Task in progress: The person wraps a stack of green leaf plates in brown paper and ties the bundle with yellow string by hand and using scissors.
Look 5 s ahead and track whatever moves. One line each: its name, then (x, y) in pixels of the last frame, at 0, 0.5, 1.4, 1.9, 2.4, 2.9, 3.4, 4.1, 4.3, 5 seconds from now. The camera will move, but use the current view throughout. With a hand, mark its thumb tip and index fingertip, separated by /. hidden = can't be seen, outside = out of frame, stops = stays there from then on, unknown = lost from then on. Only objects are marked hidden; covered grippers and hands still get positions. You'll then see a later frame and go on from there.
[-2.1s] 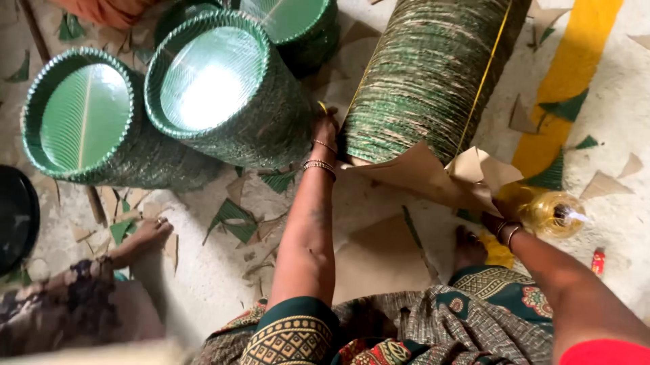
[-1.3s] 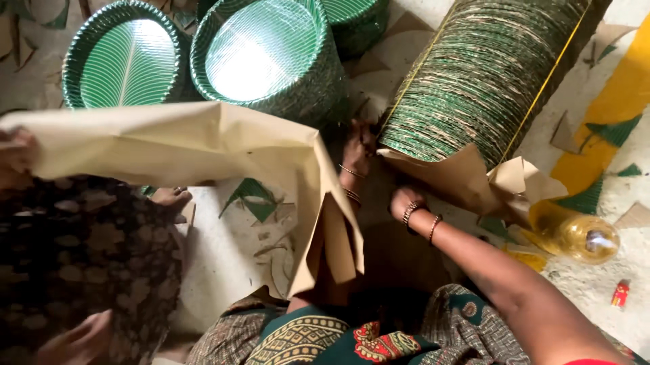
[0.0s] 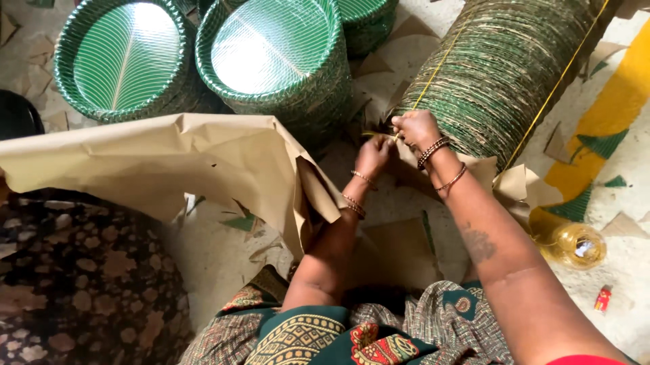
bundle of green leaf plates with brown paper covers: (493, 86) (493, 86) (493, 86) (493, 86) (493, 86) (493, 86) (512, 90) (510, 84) (511, 83) (514, 74)
yellow string: (391, 136) (402, 130) (406, 125) (406, 125) (386, 142) (387, 144) (391, 141) (387, 148) stops
left hand: (389, 139)/(385, 140) (396, 141)/(396, 143) (388, 154)/(391, 144) (386, 154)/(387, 150) (387, 148)/(386, 151) (385, 148)/(384, 157) (391, 147)/(389, 156) stops
right hand: (392, 120)/(394, 129) (392, 109)/(394, 119) (375, 130)/(379, 133) (375, 128)/(382, 133) (425, 230)/(411, 203) (480, 188)/(475, 188) (483, 176)/(481, 186) (479, 176)/(479, 182) (483, 177)/(480, 179) (481, 165)/(482, 173)

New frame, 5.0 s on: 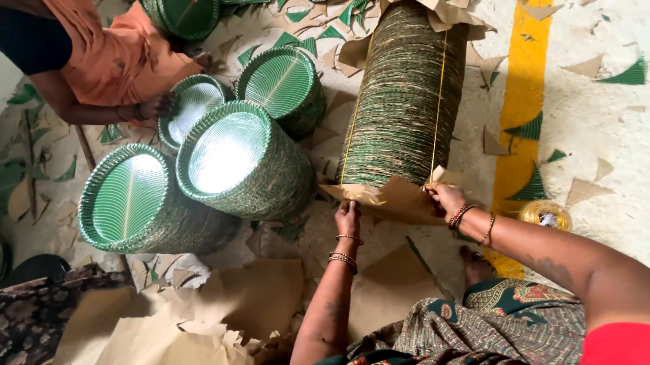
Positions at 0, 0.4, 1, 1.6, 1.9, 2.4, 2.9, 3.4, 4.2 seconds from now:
bundle of green leaf plates with brown paper covers: (404, 109) (406, 107) (411, 104) (407, 127) (405, 127) (404, 136) (403, 136) (412, 134) (412, 125)
yellow string: (347, 195) (347, 193) (351, 195) (343, 201) (346, 201) (347, 201) (351, 201) (364, 199) (372, 199)
left hand: (353, 199)/(354, 206) (353, 198)/(356, 203) (353, 200)/(354, 206) (345, 207)/(347, 209) (349, 207)/(348, 211) (352, 207)/(352, 208) (353, 206)/(353, 208) (365, 204)/(365, 206) (372, 210)/(372, 207)
right hand: (427, 184)/(431, 190) (429, 181)/(434, 189) (429, 185)/(428, 191) (434, 205)/(439, 208) (440, 211)/(442, 211) (409, 262)/(409, 256) (377, 230)/(373, 220) (389, 227)/(389, 224) (397, 225)/(399, 225)

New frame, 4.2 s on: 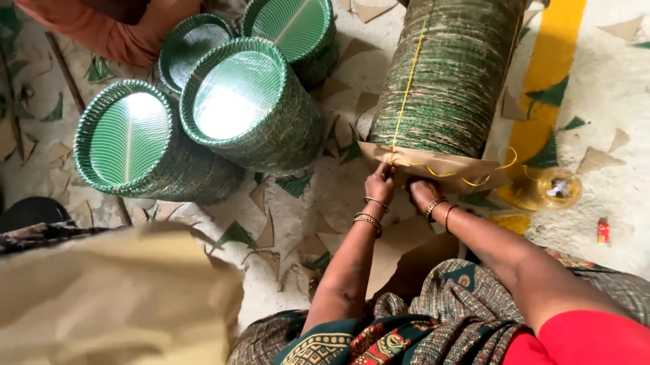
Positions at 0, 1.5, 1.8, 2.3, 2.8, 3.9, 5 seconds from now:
bundle of green leaf plates with brown paper covers: (445, 81) (477, 323) (469, 329) (474, 340) stops
yellow string: (392, 159) (431, 263) (434, 269) (454, 234) (461, 243) (437, 203) (451, 208)
left hand: (391, 170)/(391, 167) (439, 191)/(425, 181) (436, 192)/(421, 186) (434, 207)/(417, 202) (428, 223)/(420, 208) (420, 198)/(417, 197) (405, 168)/(418, 175)
right hand: (411, 189)/(412, 190) (443, 293)/(443, 287) (451, 298)/(444, 296) (461, 291)/(451, 296) (497, 281)/(469, 273) (466, 188)/(442, 183) (497, 186)/(475, 176)

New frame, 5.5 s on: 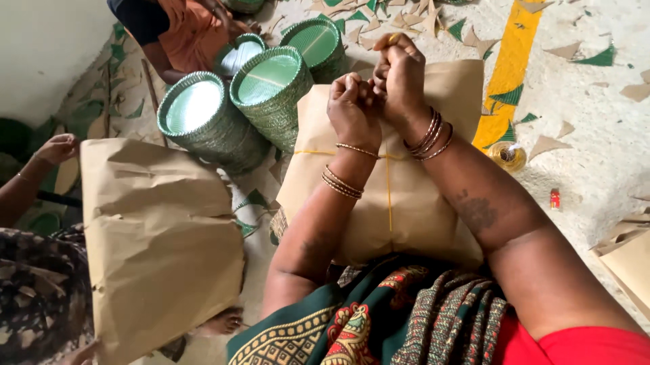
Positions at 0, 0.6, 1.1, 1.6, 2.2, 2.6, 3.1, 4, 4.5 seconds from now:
bundle of green leaf plates with brown paper covers: (388, 167) (388, 167) (388, 167) (388, 167) (388, 167) (388, 167) (388, 167) (389, 121) (376, 135)
yellow string: (378, 89) (367, 90) (365, 93) (368, 76) (371, 72) (367, 65) (368, 72) (387, 88) (356, 101)
orange-handled scissors: hidden hidden hidden hidden hidden hidden hidden (550, 204) (530, 213)
left hand: (350, 78)/(356, 82) (362, 94)/(363, 102) (368, 104)/(367, 110) (385, 98)/(384, 96) (385, 91)/(383, 94) (376, 76)/(376, 81) (373, 83)/(372, 87) (376, 125)/(380, 116) (361, 122)/(361, 128)
right hand: (388, 50)/(380, 42) (362, 25)/(352, 35) (341, 25)/(334, 37) (362, 5)/(353, 16) outside outside (346, 15)/(336, 20) (592, 48)/(580, 62) (537, 216)/(527, 214)

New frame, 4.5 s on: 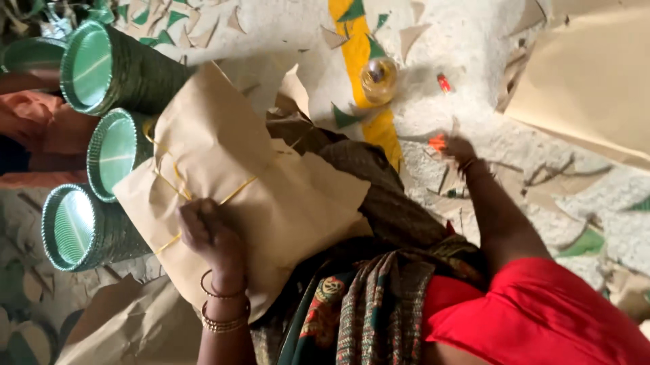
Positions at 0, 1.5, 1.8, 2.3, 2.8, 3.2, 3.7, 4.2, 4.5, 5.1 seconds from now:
bundle of green leaf plates with brown paper covers: (239, 193) (237, 240) (236, 253) stops
yellow string: (185, 188) (193, 225) (202, 239) (198, 238) (201, 242) (203, 244) (204, 246) (205, 247) (206, 246) (198, 244)
orange-handled scissors: (439, 144) (304, 153) (185, 213) (84, 250) (91, 202) (202, 160) (257, 145) (279, 140) (247, 144) (355, 117)
left hand: (205, 202)/(209, 207) (241, 235)/(233, 238) (257, 256)/(244, 256) (253, 255)/(239, 253) (251, 257)/(238, 259) (252, 257)/(239, 259) (247, 255)/(237, 258) (249, 257)/(238, 259) stops
right hand: (448, 140)/(441, 141) (360, 113)/(363, 130) (270, 146)/(304, 152) (200, 157)/(233, 178) (251, 89)/(264, 133) (313, 93)/(311, 136) (336, 102)/(336, 136) (342, 120)/(343, 141) (329, 108)/(322, 139) (384, 106)/(389, 120)

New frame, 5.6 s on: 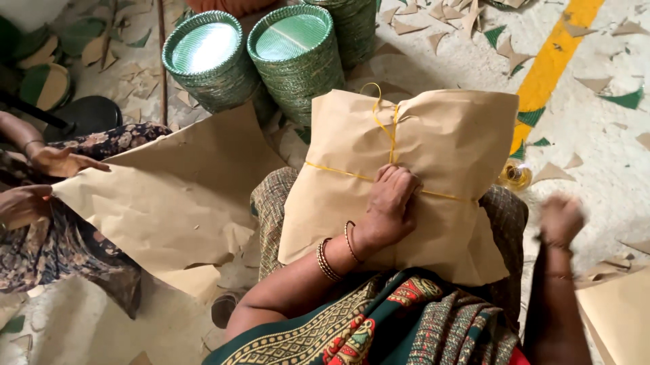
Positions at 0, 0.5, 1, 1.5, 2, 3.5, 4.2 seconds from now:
yellow string: (392, 150) (394, 150) (405, 155) (408, 148) (423, 124) (420, 115) (418, 110)
left hand: (409, 203)/(416, 188) (411, 197)/(419, 184) (396, 168)/(398, 170) (420, 177)/(420, 178) (419, 152)/(420, 150) (414, 147)/(418, 144) (409, 124)/(412, 128)
right hand: (558, 180)/(551, 190) (379, 123)/(381, 114) (394, 103)/(392, 101) (401, 91)/(396, 89) (434, 60)/(430, 57) (433, 53)/(431, 48) (435, 46)/(433, 42)

